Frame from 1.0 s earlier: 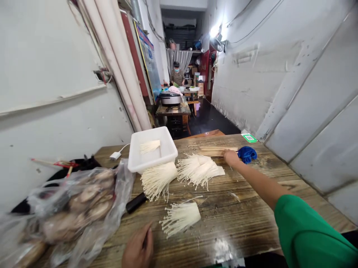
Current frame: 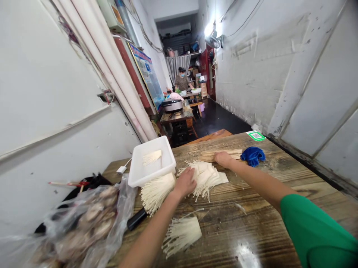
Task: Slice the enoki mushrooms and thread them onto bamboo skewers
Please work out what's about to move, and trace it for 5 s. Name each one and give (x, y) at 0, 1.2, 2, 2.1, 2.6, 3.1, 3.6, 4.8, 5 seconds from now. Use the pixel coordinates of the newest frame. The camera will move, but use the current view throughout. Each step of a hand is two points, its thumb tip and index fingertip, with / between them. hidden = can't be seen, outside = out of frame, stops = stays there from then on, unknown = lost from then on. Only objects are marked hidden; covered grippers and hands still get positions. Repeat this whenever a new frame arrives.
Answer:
enoki mushroom slice: hidden hidden (199, 171) (199, 171) (199, 172) (196, 172) (186, 167) (185, 242) (185, 242)
bamboo skewer: hidden (227, 157) (270, 200) (270, 201) (270, 201) (271, 202) (275, 197) (258, 222) (260, 223)
left hand: (194, 181)/(194, 170) (199, 180)/(197, 168) (196, 179)/(197, 171) (195, 178)/(196, 171) (192, 173)/(195, 166) (196, 168)/(193, 169) (187, 159)/(188, 156) (181, 222)/(192, 212) (181, 222)/(192, 212)
right hand: (215, 162)/(217, 160) (229, 158)/(229, 160) (272, 203)/(269, 201) (272, 203)/(269, 202) (272, 203)/(268, 202) (272, 203)/(268, 203) (278, 202)/(269, 194) (253, 224)/(231, 215) (256, 225)/(233, 216)

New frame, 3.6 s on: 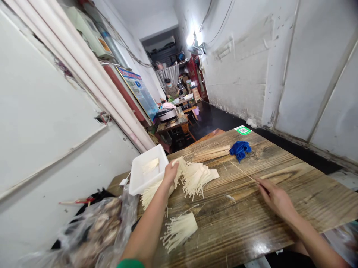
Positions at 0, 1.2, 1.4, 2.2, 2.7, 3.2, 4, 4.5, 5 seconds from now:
enoki mushroom slice: (178, 169) (173, 228) (172, 228) (171, 228) (171, 228) (170, 228) (174, 229) (180, 226) (182, 224)
bamboo skewer: (256, 182) (227, 201) (228, 201) (230, 201) (229, 201) (229, 201) (231, 203) (232, 205) (234, 206)
left hand: (178, 161)/(179, 159) (169, 212)/(179, 204) (168, 212)/(178, 204) (168, 211)/(178, 204) (167, 211)/(178, 206) (167, 212)/(178, 207) (172, 212)/(182, 208) (182, 215)/(187, 210) (186, 215)/(187, 209)
right hand: (258, 186)/(253, 180) (225, 204)/(208, 200) (226, 204)/(209, 201) (231, 204)/(210, 201) stops

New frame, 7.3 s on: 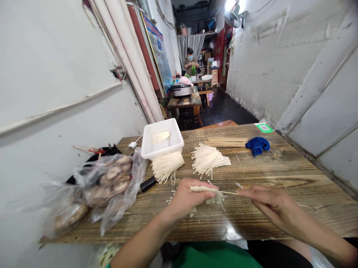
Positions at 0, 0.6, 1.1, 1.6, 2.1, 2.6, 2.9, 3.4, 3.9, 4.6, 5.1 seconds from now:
enoki mushroom slice: (208, 195) (210, 193) (213, 198) (216, 201) (217, 203) (219, 201) (221, 206) (222, 207) (222, 206) (214, 198) (195, 187)
bamboo skewer: (252, 197) (254, 197) (265, 205) (259, 203) (253, 200) (255, 201) (256, 203) (256, 203) (256, 200) (244, 190) (231, 181)
left hand: (218, 196)/(217, 190) (214, 193)/(215, 185) (215, 198)/(217, 190) (217, 202)/(219, 194) (219, 204)/(221, 195) (212, 202)/(216, 191) (214, 208)/(219, 198) (215, 209)/(220, 199) (215, 206)/(219, 197) (208, 192)/(211, 185) (189, 173)/(194, 170)
right hand: (252, 199)/(235, 193) (258, 200)/(241, 193) (265, 207)/(243, 198) (259, 204)/(238, 195) (255, 202)/(236, 197) (262, 206)/(240, 196) (267, 210)/(242, 201) (265, 209)/(241, 200) (260, 207)/(236, 197) (244, 193)/(231, 188) (238, 184)/(227, 181)

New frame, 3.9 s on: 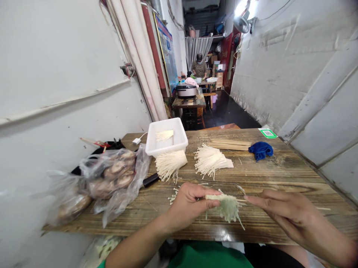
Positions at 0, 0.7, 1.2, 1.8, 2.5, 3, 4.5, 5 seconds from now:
enoki mushroom slice: (227, 205) (218, 197) (199, 186) (158, 129) (165, 134) stops
bamboo skewer: (260, 203) (248, 192) (235, 182) (177, 130) (174, 139) stops
left hand: (221, 204)/(225, 196) (214, 190)/(217, 184) (195, 171)/(199, 169) (160, 200)/(157, 189) unknown
right hand: (266, 208)/(242, 197) (249, 194)/(237, 189) (243, 185)/(232, 182) (175, 130)/(172, 132) (167, 134)/(169, 137) (206, 132)/(209, 131) (219, 143)/(221, 141) (207, 136)/(209, 135)

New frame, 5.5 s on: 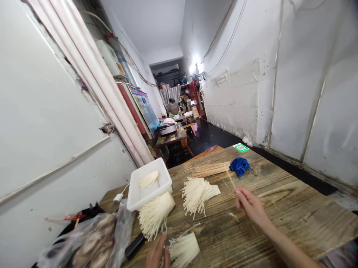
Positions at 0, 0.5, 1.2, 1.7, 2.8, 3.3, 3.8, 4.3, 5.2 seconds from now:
bamboo skewer: (237, 192) (270, 211) (272, 219) (272, 219) (271, 219) (271, 217) (271, 219) (271, 219) (251, 201)
enoki mushroom slice: (195, 192) (195, 192) (195, 192) (195, 192) (199, 187) (199, 187) (197, 186) (197, 187) (161, 181)
right hand: (237, 192)/(232, 194) (270, 214)/(266, 214) (268, 214)/(266, 215) (269, 215)/(266, 216) (268, 215)/(266, 216) (268, 215)/(266, 216) (268, 215)/(266, 216) (268, 216)/(265, 216) (251, 203)/(247, 197)

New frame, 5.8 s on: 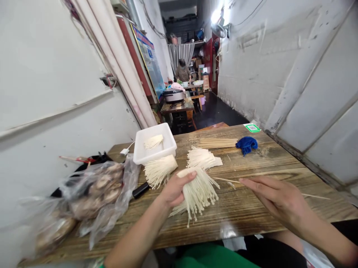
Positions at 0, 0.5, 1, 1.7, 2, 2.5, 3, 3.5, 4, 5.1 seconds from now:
bamboo skewer: (268, 188) (275, 197) (248, 202) (268, 202) stops
enoki mushroom slice: (199, 190) (207, 203) stops
left hand: (197, 173)/(202, 172) (208, 188)/(213, 185) (212, 188)/(217, 186) (209, 188)/(215, 187) (211, 191)/(216, 188) (212, 192)/(216, 189) (211, 193)/(216, 190) (212, 192)/(217, 190) (213, 193)/(217, 191) (215, 195)/(218, 193)
right hand: (256, 188)/(239, 181) (263, 200)/(241, 190) (233, 206)/(229, 203) (256, 201)/(237, 191) (261, 204)/(238, 191) unknown

